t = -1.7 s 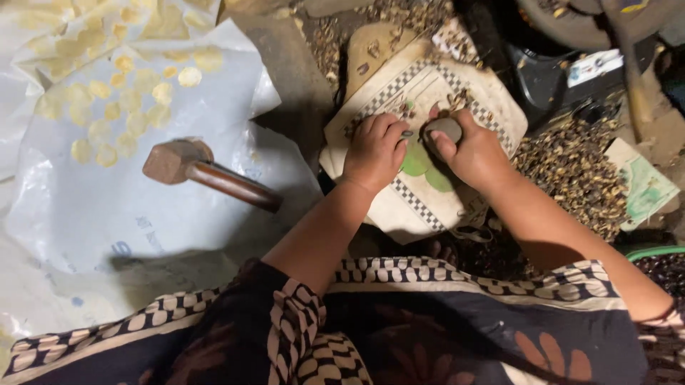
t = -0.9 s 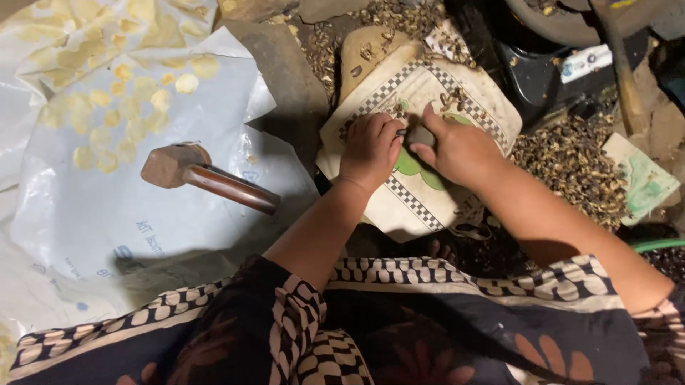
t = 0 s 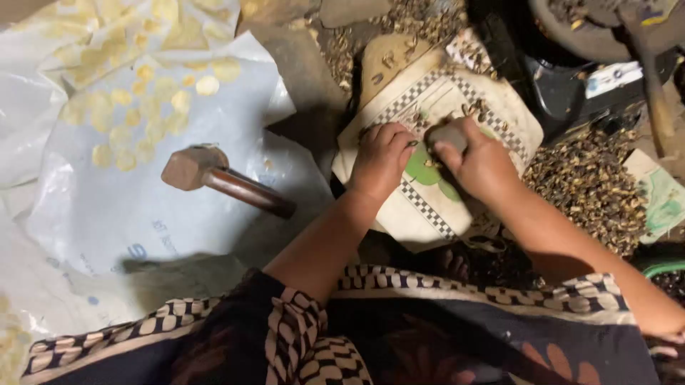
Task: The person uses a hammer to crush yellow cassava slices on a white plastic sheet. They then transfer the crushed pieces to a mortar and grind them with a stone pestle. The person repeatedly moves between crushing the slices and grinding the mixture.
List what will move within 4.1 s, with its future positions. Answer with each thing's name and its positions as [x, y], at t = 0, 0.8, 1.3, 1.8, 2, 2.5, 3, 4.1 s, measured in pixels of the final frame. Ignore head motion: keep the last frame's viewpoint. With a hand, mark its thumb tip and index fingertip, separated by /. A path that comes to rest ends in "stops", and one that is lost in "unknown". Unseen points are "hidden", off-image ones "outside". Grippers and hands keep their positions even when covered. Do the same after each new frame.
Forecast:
round grey stone: [446, 139] [437, 139] [412, 142] [420, 135] [427, 141] [406, 124] [379, 131] [387, 119]
left hand: [411, 153]/[412, 140] [398, 145]/[397, 138] [387, 148]/[391, 136] [394, 144]/[391, 134] [395, 151]/[390, 135] [378, 147]/[382, 140] [369, 148]/[359, 116] [386, 146]/[366, 128]
right hand: [438, 152]/[452, 123] [428, 150]/[440, 125] [409, 157]/[415, 127] [413, 147]/[427, 127] [418, 152]/[430, 128] [397, 136]/[407, 113] [380, 148]/[379, 119] [394, 137]/[392, 109]

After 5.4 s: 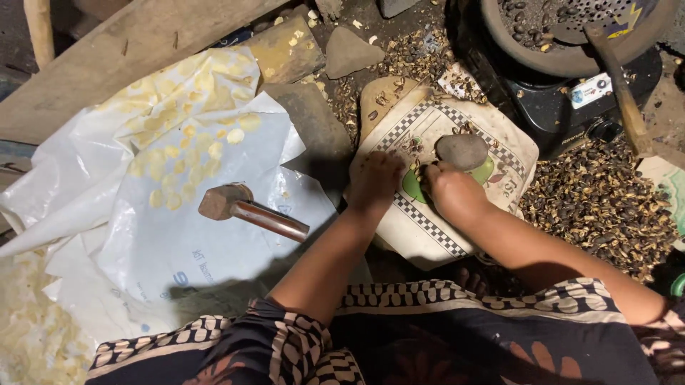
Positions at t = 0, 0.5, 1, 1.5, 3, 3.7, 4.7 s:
square-headed hammer: [245, 211] [245, 211] [245, 211] [245, 211] [252, 171] [255, 159] [215, 155]
handful of pale yellow kernels: [418, 172] [391, 163] [385, 183] [356, 133] hidden [209, 200] hidden
left hand: [400, 170]/[399, 173] [376, 153]/[378, 162] [385, 168]/[395, 165] [360, 120]/[374, 115] [211, 193]/[202, 189] [212, 198]/[204, 197] [200, 207]/[190, 201]
right hand: [428, 190]/[432, 183] [407, 170]/[409, 164] [416, 188]/[416, 182] [444, 155]/[445, 137] [245, 185]/[265, 173] [241, 177]/[261, 164] [204, 182]/[228, 169]

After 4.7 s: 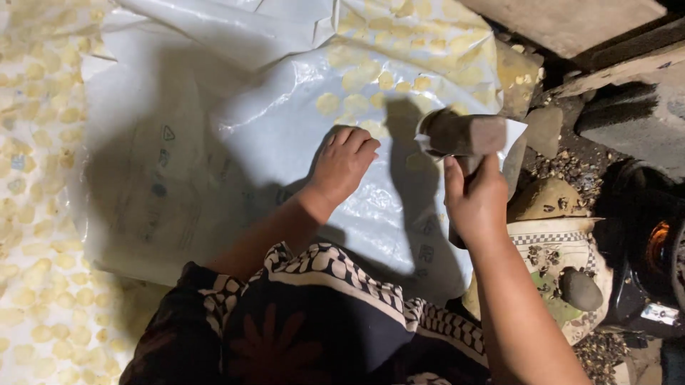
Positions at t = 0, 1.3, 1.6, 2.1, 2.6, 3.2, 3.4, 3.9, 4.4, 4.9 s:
square-headed hammer: [466, 150] [414, 159] [402, 169] [436, 171] [412, 163] [380, 172] [422, 143] [357, 173] [351, 166] [350, 145]
left hand: [374, 160]/[376, 149] [363, 168]/[363, 155] [347, 168]/[351, 158] [350, 159]/[353, 138] [334, 157]/[324, 135] [329, 161]/[327, 159] [342, 165]/[335, 159] [302, 171]/[298, 160] [299, 165]/[301, 156] [300, 147]/[292, 117]
right hand: [440, 165]/[463, 170] [406, 177]/[428, 170] [396, 182]/[418, 184] [418, 185]/[430, 191] [392, 181]/[419, 178] [374, 188]/[395, 181] [399, 168]/[416, 170] [357, 188]/[380, 176] [349, 182]/[372, 173] [344, 169]/[360, 173]

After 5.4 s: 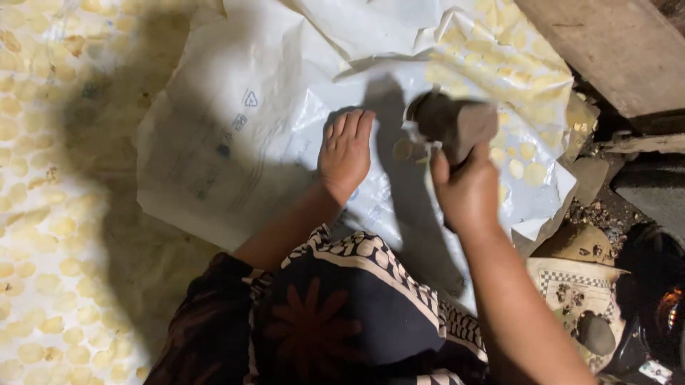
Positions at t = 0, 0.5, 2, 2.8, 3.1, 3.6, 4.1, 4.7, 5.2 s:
square-headed hammer: [455, 134] [444, 136] [502, 216] stops
left hand: [364, 133]/[371, 115] [363, 134]/[374, 119] [328, 93]/[362, 40] [471, 346]/[480, 294] [457, 330]/[472, 286] [461, 336]/[478, 291] [449, 335]/[477, 295] [467, 348]/[491, 308] [460, 342]/[489, 306]
right hand: [432, 162]/[457, 159] [428, 161]/[449, 159] outside outside outside outside outside outside outside

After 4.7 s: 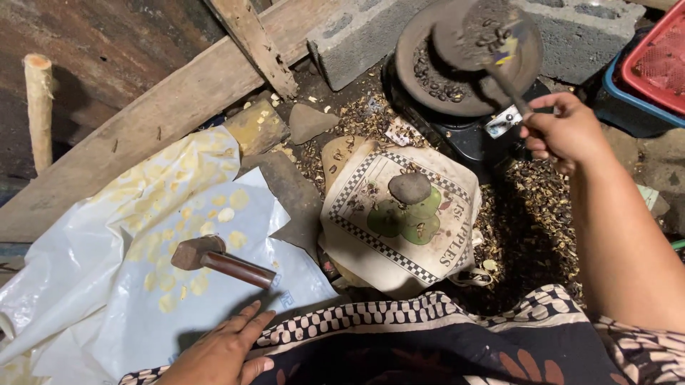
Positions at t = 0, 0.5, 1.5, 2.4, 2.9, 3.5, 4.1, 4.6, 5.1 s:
round grey stone: [410, 187] [410, 187] [410, 187] [410, 187] [410, 187] [408, 210] [410, 209] [400, 200] [377, 206]
slotted ladle with wooden handle: [499, 77] [478, 99] [477, 98] [445, 174] [452, 103] stops
scoop of dark roasted seeds: [488, 41] [459, 76] [453, 74] [388, 208] [372, 201] [382, 214] [377, 213] [374, 213] hidden
left hand: [269, 363]/[271, 311] [271, 361]/[273, 309] [406, 237]/[407, 239] [403, 222]/[371, 186] [397, 220]/[393, 212] [384, 217]/[382, 210] [378, 216]/[375, 205] [374, 217]/[371, 209] [367, 219]/[366, 204]
right hand: [525, 119]/[532, 108] [519, 140]/[521, 131] [521, 141]/[526, 132] [529, 216]/[520, 194] [442, 173]/[434, 147] [409, 226]/[406, 199] [408, 221]/[412, 197] [395, 215]/[399, 192] [380, 220]/[377, 192]

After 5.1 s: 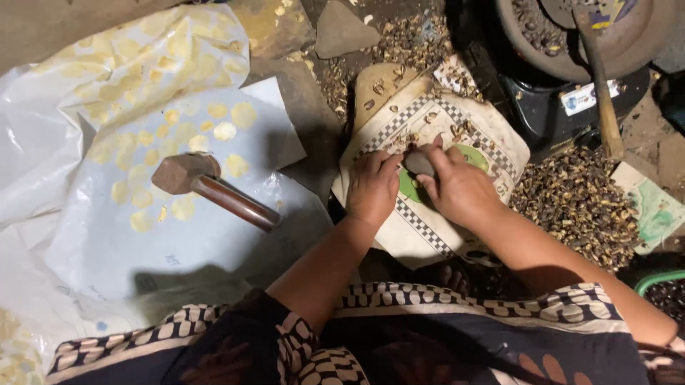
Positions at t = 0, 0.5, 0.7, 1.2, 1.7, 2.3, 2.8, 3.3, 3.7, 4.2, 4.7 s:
round grey stone: [420, 163] [434, 171] [427, 162] [418, 166] [410, 162] [426, 163] [416, 148] [412, 150] [411, 155] [400, 153] [398, 145]
scoop of dark roasted seeds: hidden hidden hidden hidden hidden [403, 162] [382, 168] hidden hidden hidden hidden
left hand: [398, 173]/[403, 155] [411, 173]/[408, 164] [406, 173]/[406, 155] [395, 167]/[399, 157] [392, 169]/[390, 153] [400, 169]/[398, 157] [386, 169]/[388, 160] [391, 171]/[382, 155] [375, 169]/[380, 160] [370, 166]/[362, 141] [379, 169]/[370, 139]
right hand: [422, 181]/[426, 146] [433, 186]/[439, 153] [425, 180]/[430, 147] [422, 186]/[426, 154] [415, 182]/[418, 148] [430, 182]/[430, 154] [416, 165]/[422, 137] [411, 173]/[417, 138] [408, 172]/[419, 147] [400, 178]/[407, 149] [394, 166]/[408, 143]

